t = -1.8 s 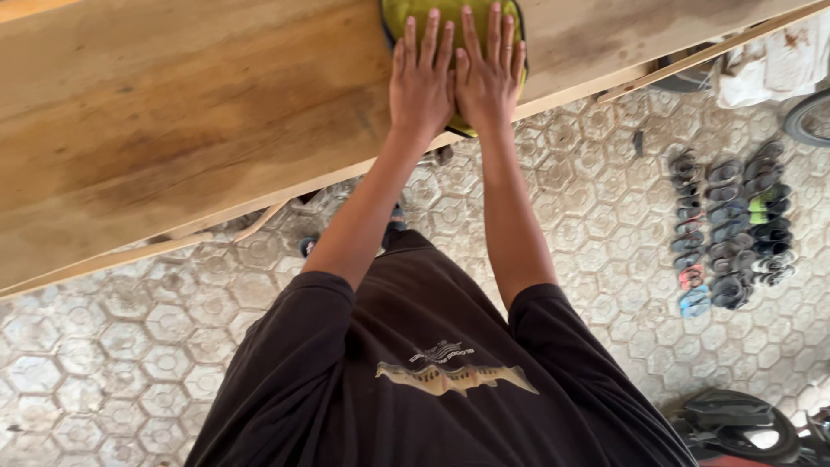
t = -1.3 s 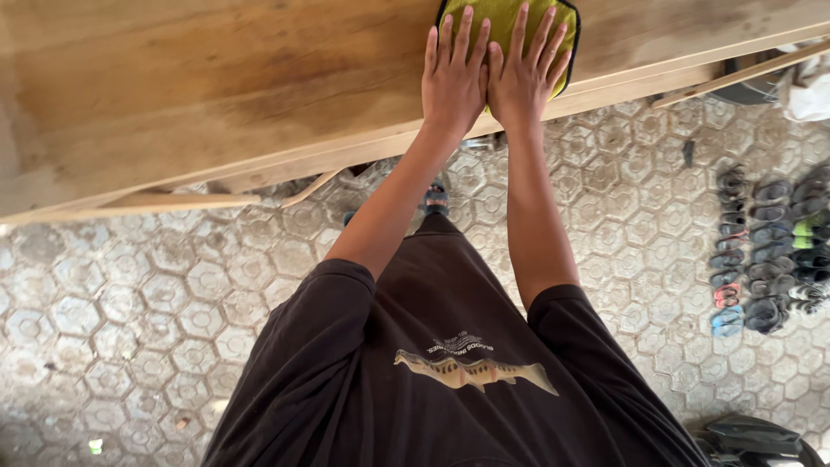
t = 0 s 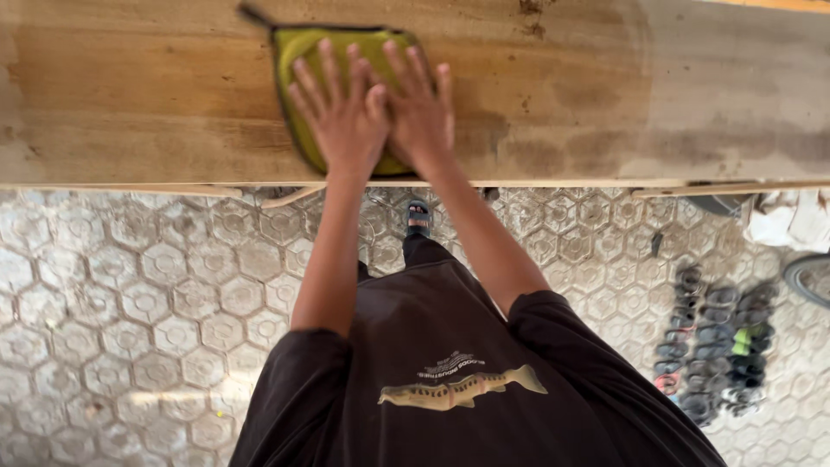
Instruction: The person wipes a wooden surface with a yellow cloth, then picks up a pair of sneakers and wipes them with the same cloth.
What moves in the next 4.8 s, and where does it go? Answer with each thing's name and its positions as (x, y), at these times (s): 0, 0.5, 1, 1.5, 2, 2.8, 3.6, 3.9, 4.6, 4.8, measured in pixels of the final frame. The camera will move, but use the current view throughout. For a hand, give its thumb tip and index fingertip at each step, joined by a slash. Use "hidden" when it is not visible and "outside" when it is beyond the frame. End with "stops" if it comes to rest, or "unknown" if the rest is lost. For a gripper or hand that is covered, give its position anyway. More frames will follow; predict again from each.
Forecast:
yellow cloth with black trim: (353, 99) (439, 19) (300, 25) (359, 38) (525, 39) (592, 91) (453, 128) (327, 134) (253, 131) (294, 99)
left hand: (377, 82)/(350, 44) outside outside (400, 19)/outside (593, 34)/outside (641, 104)/(640, 67) (446, 155)/(453, 119) (337, 170)/(323, 127) (285, 135)/(252, 95) (333, 93)/(309, 47)
right hand: (367, 98)/(366, 57) outside (297, 15)/outside (387, 38)/outside (569, 37)/outside (632, 107)/(642, 66) (453, 135)/(451, 99) (327, 147)/(300, 123) (273, 138)/(258, 81) (319, 87)/(319, 33)

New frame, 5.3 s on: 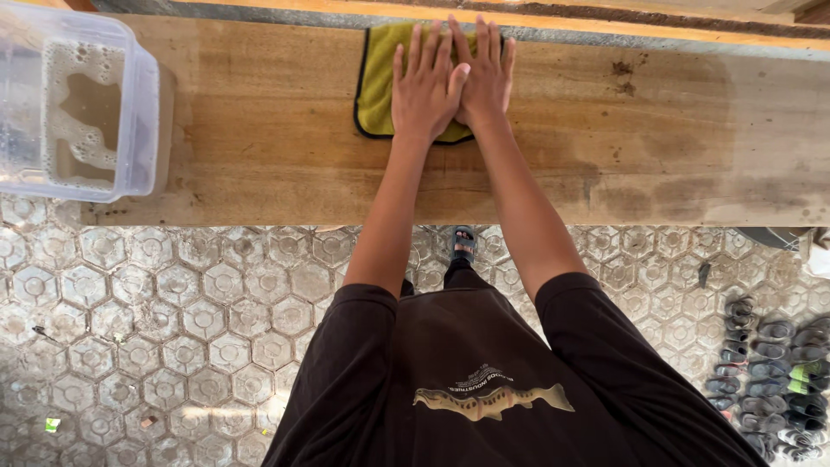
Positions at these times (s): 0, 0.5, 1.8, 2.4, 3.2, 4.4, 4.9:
yellow cloth with black trim: (425, 82) (454, 119) (695, 154) (578, 114) (661, 109) (492, 91) (474, 194)
left hand: (464, 66)/(447, 28) (503, 126)/(475, 85) (586, 152)/(599, 115) (585, 143)/(568, 88) (445, 201)/(452, 177) (445, 176)/(417, 151) (437, 219)/(421, 187)
right hand: (443, 72)/(453, 17) (470, 116)/(480, 73) (685, 134)/(705, 108) (531, 117)/(538, 76) (629, 84)/(632, 64) (449, 96)/(455, 78) (449, 220)/(444, 203)

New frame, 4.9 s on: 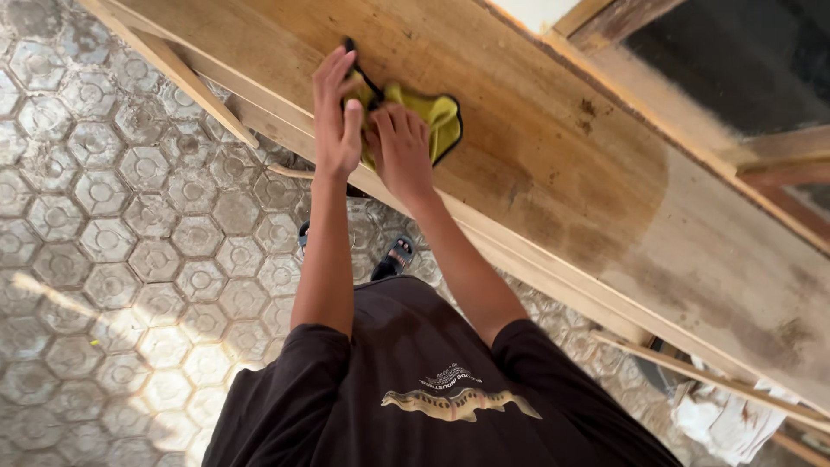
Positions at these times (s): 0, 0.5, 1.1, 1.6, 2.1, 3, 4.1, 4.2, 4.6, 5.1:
yellow cloth with black trim: (405, 123) (230, 92) outside outside outside outside outside outside outside outside
left hand: (350, 99)/(350, 62) (244, 128)/(179, 55) outside outside outside outside outside outside outside outside
right hand: (370, 136)/(373, 116) (237, 75)/(260, 71) outside outside outside outside outside outside outside outside

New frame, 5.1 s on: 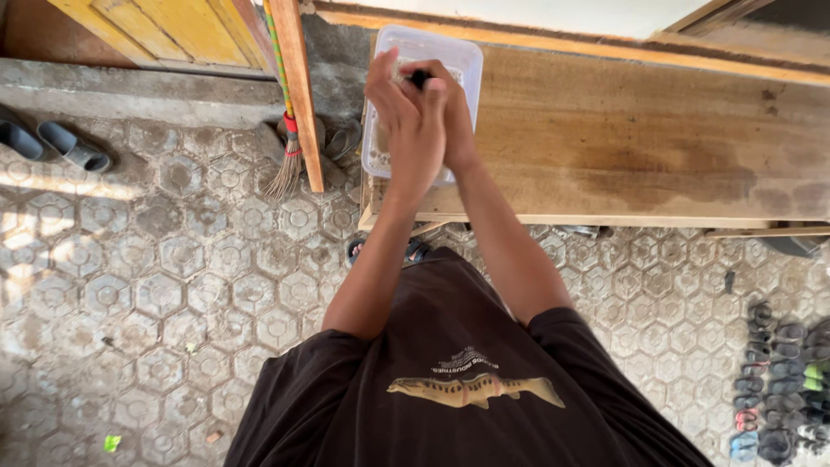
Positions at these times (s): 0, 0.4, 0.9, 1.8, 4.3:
yellow cloth with black trim: (419, 83) (420, 97) (406, 103) (740, 272) outside
left hand: (429, 83)/(386, 49) (430, 80)/(414, 69) (407, 75)/(412, 81) (758, 279)/(752, 251) outside
right hand: (411, 82)/(407, 72) (396, 74)/(405, 102) (388, 81)/(398, 107) (745, 274)/(750, 270) (816, 150)/(816, 131)

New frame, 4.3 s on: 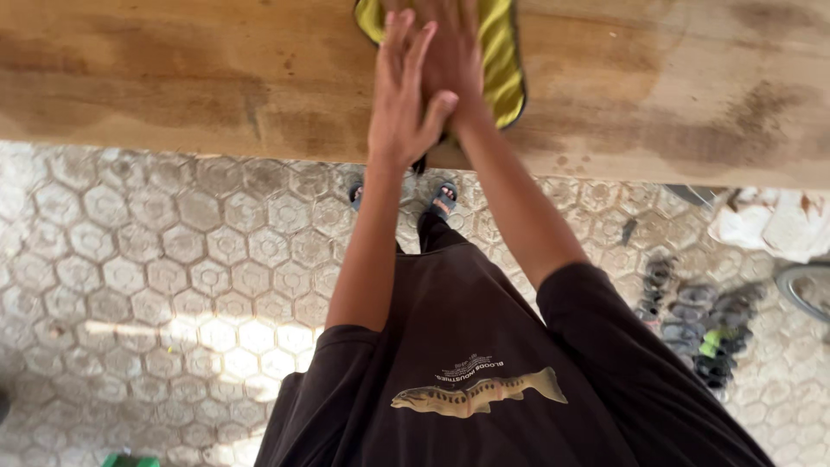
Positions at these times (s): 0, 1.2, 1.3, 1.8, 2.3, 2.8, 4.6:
yellow cloth with black trim: (447, 54) (469, 27) (471, 25) (526, 102) (641, 34) (489, 112) (587, 29)
left hand: (447, 86)/(429, 29) (455, 113)/(434, 47) (448, 118)/(432, 51) (528, 112)/(528, 67) (499, 113)/(489, 54) (488, 111)/(488, 70) (554, 115)/(541, 61)

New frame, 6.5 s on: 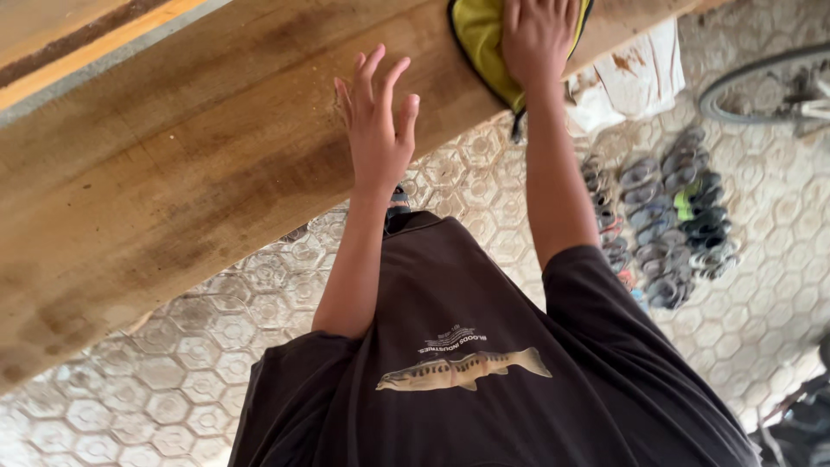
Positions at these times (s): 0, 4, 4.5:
yellow cloth with black trim: (516, 36) outside (547, 3)
left hand: (416, 95)/(404, 60) (561, 16)/outside (553, 17)/outside
right hand: outside outside (547, 20)/outside

